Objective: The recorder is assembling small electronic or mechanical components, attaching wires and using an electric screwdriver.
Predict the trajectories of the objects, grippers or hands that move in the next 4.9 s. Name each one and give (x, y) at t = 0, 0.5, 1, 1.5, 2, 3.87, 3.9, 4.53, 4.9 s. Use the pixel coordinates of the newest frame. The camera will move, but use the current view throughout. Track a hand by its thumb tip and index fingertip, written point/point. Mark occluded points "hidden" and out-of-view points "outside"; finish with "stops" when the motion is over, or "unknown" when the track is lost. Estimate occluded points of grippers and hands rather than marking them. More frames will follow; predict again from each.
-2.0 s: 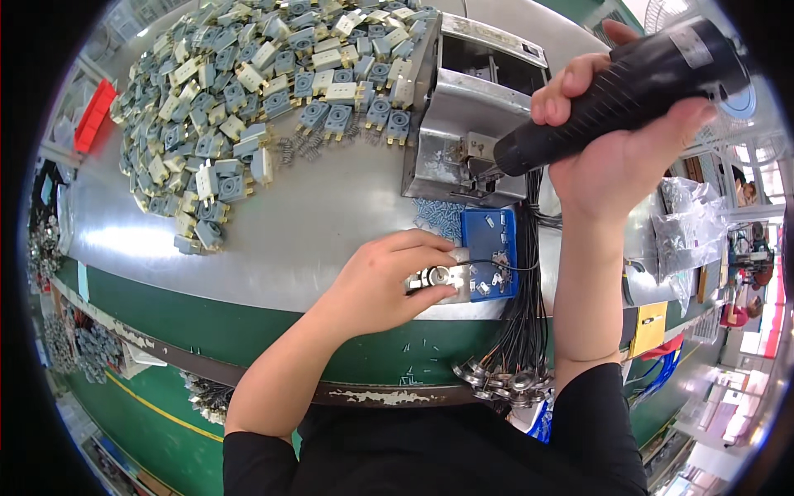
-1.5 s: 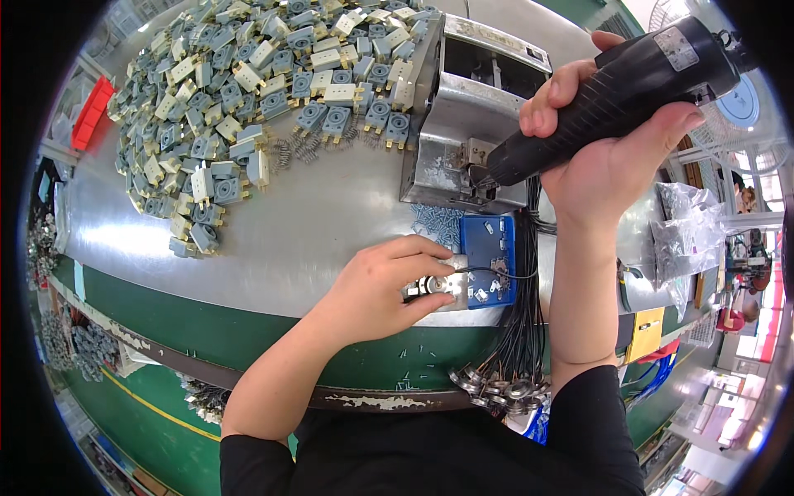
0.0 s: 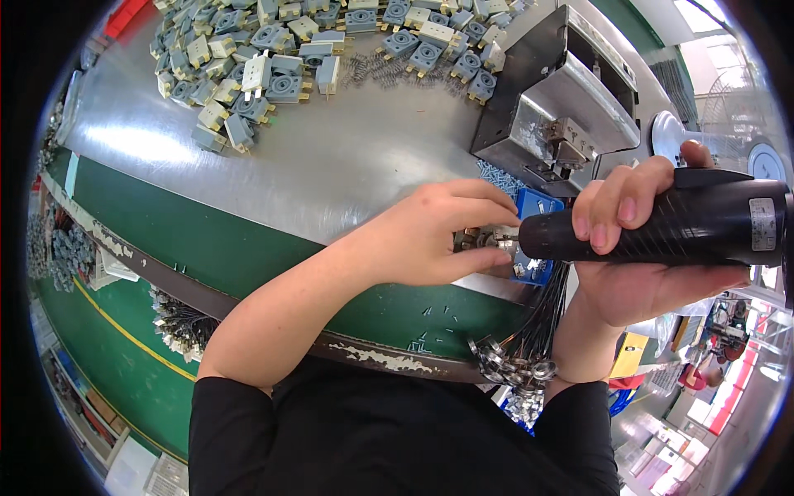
black electric screwdriver: (658, 226) (665, 229) (664, 237) (645, 231) (637, 262) (658, 250) (656, 253) (656, 269) (643, 273)
left hand: (503, 262)/(512, 232) (494, 251)/(491, 239) (489, 254)/(493, 237) (494, 265)/(490, 237) (493, 262)/(495, 232) (492, 259)/(502, 234) stops
right hand: (744, 311)/(689, 120) (748, 318)/(694, 121) (743, 329)/(690, 126) (722, 326)/(658, 120) (690, 379)/(635, 173) (708, 345)/(643, 157) (707, 344)/(640, 160) (699, 370)/(644, 191) (699, 375)/(667, 200)

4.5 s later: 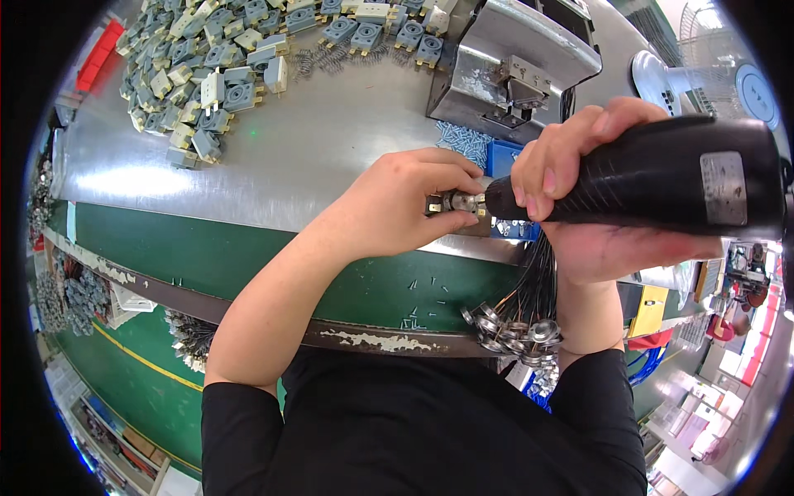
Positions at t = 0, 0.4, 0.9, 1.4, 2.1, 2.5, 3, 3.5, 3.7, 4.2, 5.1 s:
black electric screwdriver: (635, 181) (615, 188) (613, 182) (631, 185) (632, 207) (635, 181) (664, 144) (679, 163) (702, 187) (715, 265) (687, 410)
left hand: (464, 219)/(473, 191) (465, 219)/(474, 191) (460, 218)/(472, 189) (461, 218)/(474, 188) (464, 217)/(473, 192) (464, 218)/(472, 191) (471, 223)/(483, 182) (498, 223)/(495, 193) (496, 212)/(497, 199) (483, 294)/(486, 305) (180, 339)/(185, 332)
right hand: (721, 306)/(594, 92) (722, 314)/(624, 95) (735, 298)/(634, 66) (728, 277)/(641, 93) (720, 310)/(646, 154) (735, 278)/(640, 54) (767, 222)/(683, 30) (766, 231)/(702, 53) (777, 236)/(737, 86) (772, 283)/(775, 201) unknown

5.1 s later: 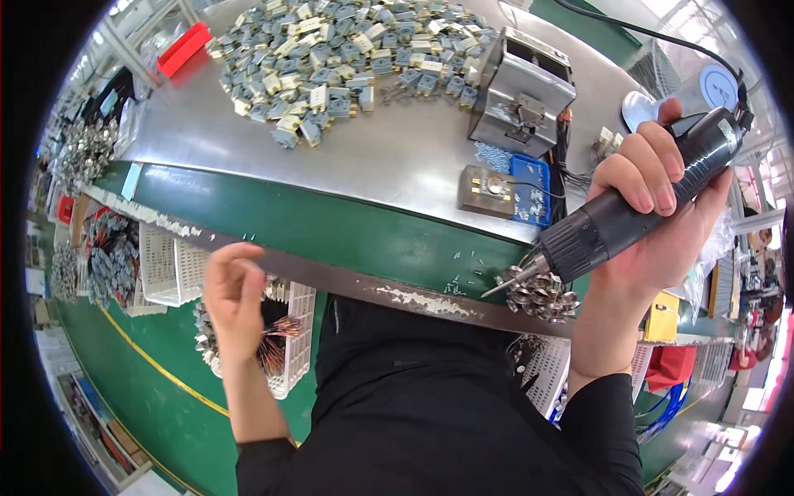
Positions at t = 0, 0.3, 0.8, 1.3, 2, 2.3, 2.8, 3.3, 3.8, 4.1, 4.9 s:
black electric screwdriver: (643, 198) (619, 201) (627, 185) (656, 155) (606, 106) (585, 101) stops
black and yellow pliers: hidden hidden hidden hidden (643, 235) (643, 235) (656, 247) (555, 178) (529, 181) stops
left hand: (251, 263)/(255, 263) (458, 299)/(468, 286) (464, 276)/(462, 285) (337, 226)/(336, 233) (467, 188)/(475, 143) (481, 205)/(494, 179) (486, 212)/(496, 186) stops
right hand: (718, 157)/(670, 94) (710, 166)/(637, 85) (712, 167)/(636, 77) (729, 169)/(665, 85) (618, 116)/(599, 80) (648, 240)/(651, 243) (672, 271)/(665, 251) (592, 231)/(590, 231) (557, 225)/(571, 210) stops

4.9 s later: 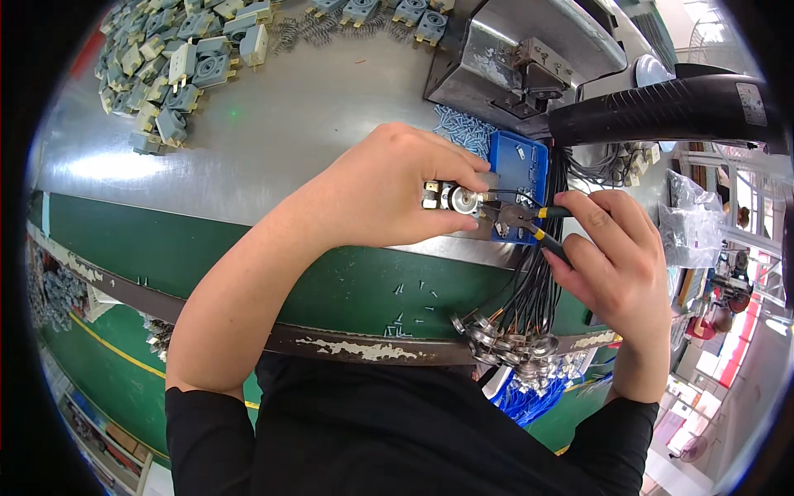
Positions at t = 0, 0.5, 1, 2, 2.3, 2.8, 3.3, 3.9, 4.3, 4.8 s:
black and yellow pliers: (536, 224) (532, 241) (541, 219) (542, 235) (542, 233) (540, 233) (541, 232) (542, 239) (546, 239) (570, 241)
right hand: (561, 260)/(586, 250) (569, 299)/(578, 276) (580, 241)/(573, 216) (571, 266)/(580, 263) (571, 265)/(584, 260) (573, 269)/(584, 261) (573, 246)/(580, 239) (558, 287)/(560, 272) (563, 273)/(568, 258) (582, 256)/(596, 252)

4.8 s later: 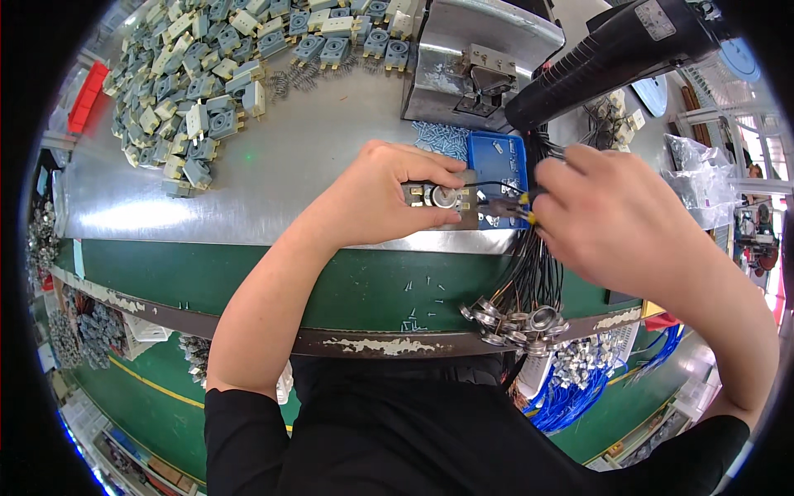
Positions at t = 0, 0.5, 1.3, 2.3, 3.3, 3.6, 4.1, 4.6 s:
black and yellow pliers: (524, 208) (526, 193) (509, 223) (509, 214) (476, 185) (489, 182) (485, 179) (466, 189)
right hand: (564, 227)/(573, 220) (535, 212)/(521, 195) (516, 243)/(536, 238) (517, 231)/(536, 238) (551, 207)/(554, 201) (529, 191)/(547, 174) (516, 186)/(534, 172) (506, 183)/(520, 183)

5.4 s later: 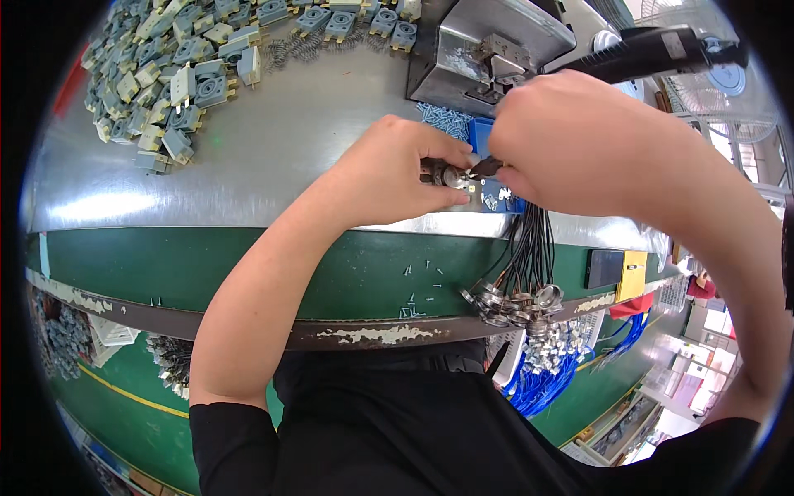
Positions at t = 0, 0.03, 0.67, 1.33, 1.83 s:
black and yellow pliers: (494, 166) (496, 166) (494, 167) (474, 172) (425, 143)
right hand: (521, 167)/(542, 160) (523, 172)/(547, 164) (525, 167)/(539, 158) (642, 134)/(647, 129) (455, 187)/(472, 164)

